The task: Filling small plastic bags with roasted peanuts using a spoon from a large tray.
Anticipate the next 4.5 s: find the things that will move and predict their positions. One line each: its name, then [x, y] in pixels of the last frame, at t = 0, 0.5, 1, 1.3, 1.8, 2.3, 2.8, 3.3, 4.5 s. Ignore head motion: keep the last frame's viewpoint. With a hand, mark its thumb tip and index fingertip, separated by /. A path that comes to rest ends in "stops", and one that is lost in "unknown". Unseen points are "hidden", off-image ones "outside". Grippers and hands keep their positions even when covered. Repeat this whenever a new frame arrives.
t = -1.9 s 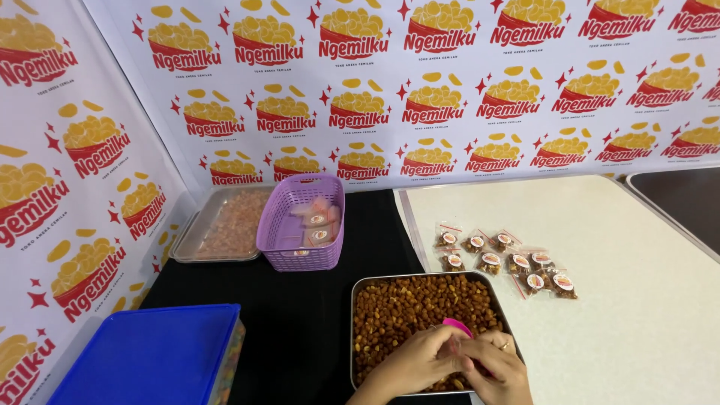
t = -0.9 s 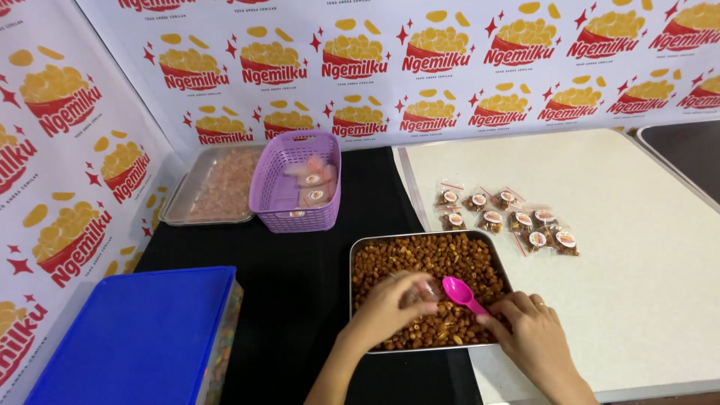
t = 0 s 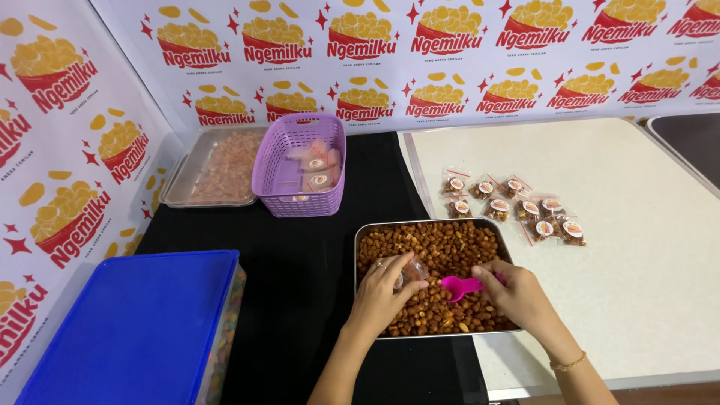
pink plastic spoon: [470, 285] [474, 277] [449, 262] [437, 264] [463, 280] [469, 271] [458, 255] [444, 263] [470, 282]
small clear zip bag with round label: [409, 272] [410, 275] [407, 279] [405, 276] [407, 270] [407, 272] [408, 275] [409, 277] [394, 270]
left hand: [425, 286]/[412, 254] [426, 289]/[415, 258] [428, 292]/[416, 258] [424, 286]/[408, 256] [421, 280]/[409, 250] [421, 279]/[413, 250] [422, 282]/[412, 250] [422, 283]/[413, 251] [410, 273]/[399, 253]
right hand: [476, 274]/[474, 283] [488, 266]/[476, 275] [451, 259]/[445, 259] [437, 274]/[437, 259] [469, 271]/[466, 278] [486, 259]/[475, 265] [476, 240]/[464, 250] [450, 259]/[448, 260] [473, 294]/[471, 283]

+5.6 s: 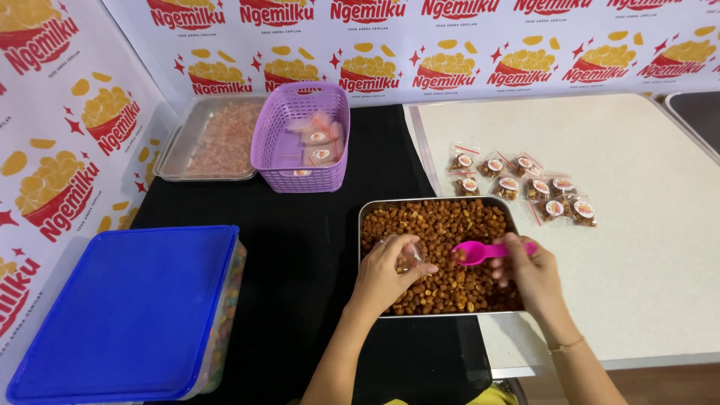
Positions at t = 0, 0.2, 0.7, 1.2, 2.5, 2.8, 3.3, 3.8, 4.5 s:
pink plastic spoon: [491, 251] [501, 246] [455, 243] [485, 232] [459, 241] [447, 247] [439, 256] [517, 282] [490, 264]
small clear zip bag with round label: [408, 259] [409, 258] [409, 262] [406, 256] [407, 258] [407, 258] [405, 259] [365, 254] [390, 256]
left hand: [438, 271]/[417, 238] [438, 271]/[418, 241] [437, 274]/[417, 243] [434, 267]/[414, 241] [435, 268]/[415, 242] [433, 267]/[414, 241] [432, 269]/[413, 242] [351, 229]/[370, 227] [418, 258]/[412, 244]
right hand: [510, 236]/[494, 246] [523, 230]/[506, 240] [469, 226]/[456, 241] [494, 227]/[487, 238] [477, 226]/[463, 238] [455, 239]/[449, 247] [445, 256]/[441, 249] [535, 280]/[522, 275] [499, 261]/[495, 258]

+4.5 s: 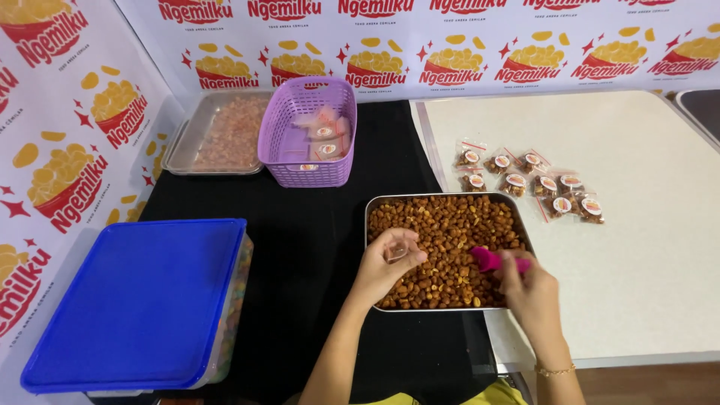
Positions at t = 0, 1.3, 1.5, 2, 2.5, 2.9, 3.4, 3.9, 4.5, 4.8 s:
pink plastic spoon: [497, 261] [437, 252] [441, 253] [510, 279] [528, 292] stops
small clear zip bag with round label: [396, 252] [407, 261] [407, 263] [395, 261] [452, 255] [447, 257] [453, 246] [451, 252] [447, 259] [446, 261]
left hand: [425, 255]/[419, 240] [438, 274]/[421, 255] [437, 272]/[422, 253] [384, 233]/[417, 237] [456, 248]/[468, 217] [452, 243]/[453, 240] [458, 248]/[454, 235] [450, 246]/[452, 242] [449, 238]/[450, 244] [450, 250]/[448, 248]
right hand: [507, 258]/[501, 255] [445, 240]/[438, 245] [450, 245]/[445, 244] [507, 286]/[521, 281] [447, 267]/[449, 244] [452, 252]/[452, 239] [456, 253]/[461, 237] [458, 253]/[460, 238] [449, 252]/[453, 239] [447, 253]/[450, 248]

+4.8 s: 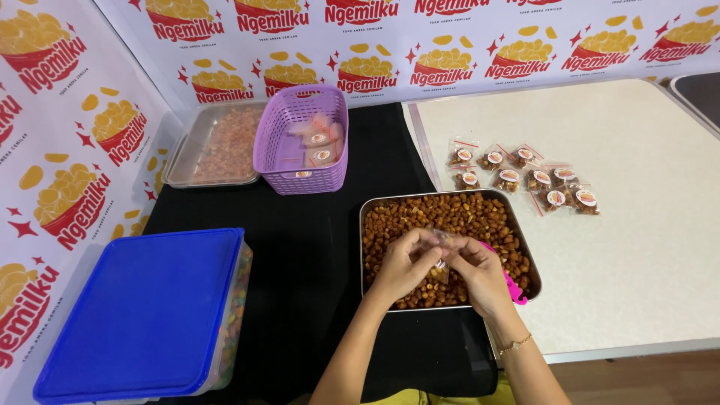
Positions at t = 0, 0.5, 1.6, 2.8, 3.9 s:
right hand: [439, 251]/[442, 246] [438, 246]/[437, 247] [442, 243]/[443, 242] [448, 248]/[447, 245] [456, 251]/[458, 249]

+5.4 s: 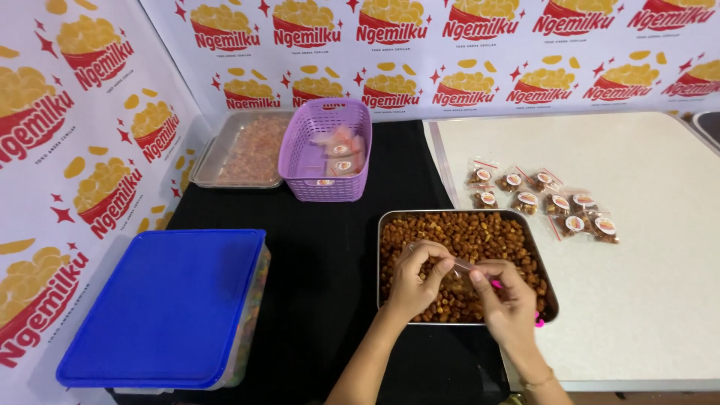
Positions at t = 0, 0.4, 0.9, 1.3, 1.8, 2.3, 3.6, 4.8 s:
small clear zip bag with round label: [459, 277] [566, 210] [566, 204] stops
small clear zip bag with round label: hidden hidden hidden [349, 159] [360, 125] [475, 255] [462, 291] [476, 288]
left hand: [451, 258]/[449, 259] [410, 223]/[414, 226] [348, 122]/[350, 140] [353, 140]/[356, 148] [372, 133]/[380, 125] [474, 261]/[477, 251] [462, 284]/[461, 284] [481, 298]/[483, 267]
right hand: [474, 274]/[471, 273] [569, 206]/[571, 205] [554, 207]/[555, 211] [574, 214]/[573, 206] [584, 205]/[586, 195] [484, 254]/[482, 247] [488, 298]/[482, 299] [485, 296]/[474, 286]

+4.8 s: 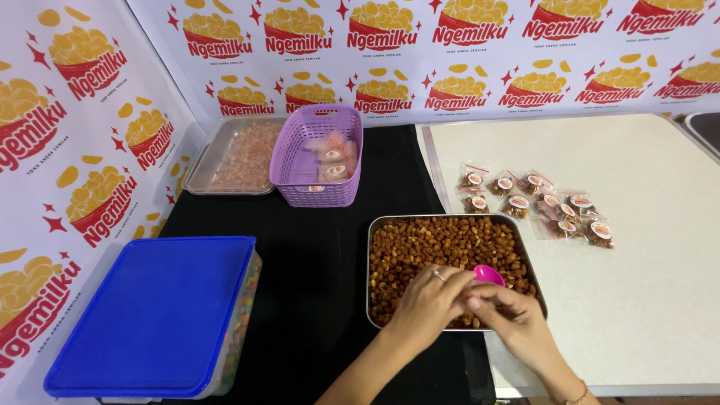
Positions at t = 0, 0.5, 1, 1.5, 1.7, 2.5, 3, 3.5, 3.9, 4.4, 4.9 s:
pink plastic spoon: [491, 280] [507, 287] [486, 254] [496, 259] [501, 255] [472, 261] [462, 264] [502, 270] [504, 263] stops
small clear zip bag with round label: [465, 296] [421, 273] [424, 272] [426, 278] stops
left hand: [469, 306]/[471, 276] [435, 281]/[419, 255] [446, 290]/[422, 247] [439, 293]/[428, 251] [441, 288]/[428, 254] stops
right hand: [473, 304]/[462, 294] [513, 296]/[521, 298] [495, 260]/[493, 259] [501, 259]/[499, 256] [519, 246]/[510, 252] [480, 248]/[478, 255] [468, 258]/[465, 259] [503, 254]/[509, 267] [533, 247]/[517, 257] [536, 245]/[518, 253] [538, 239]/[520, 247]

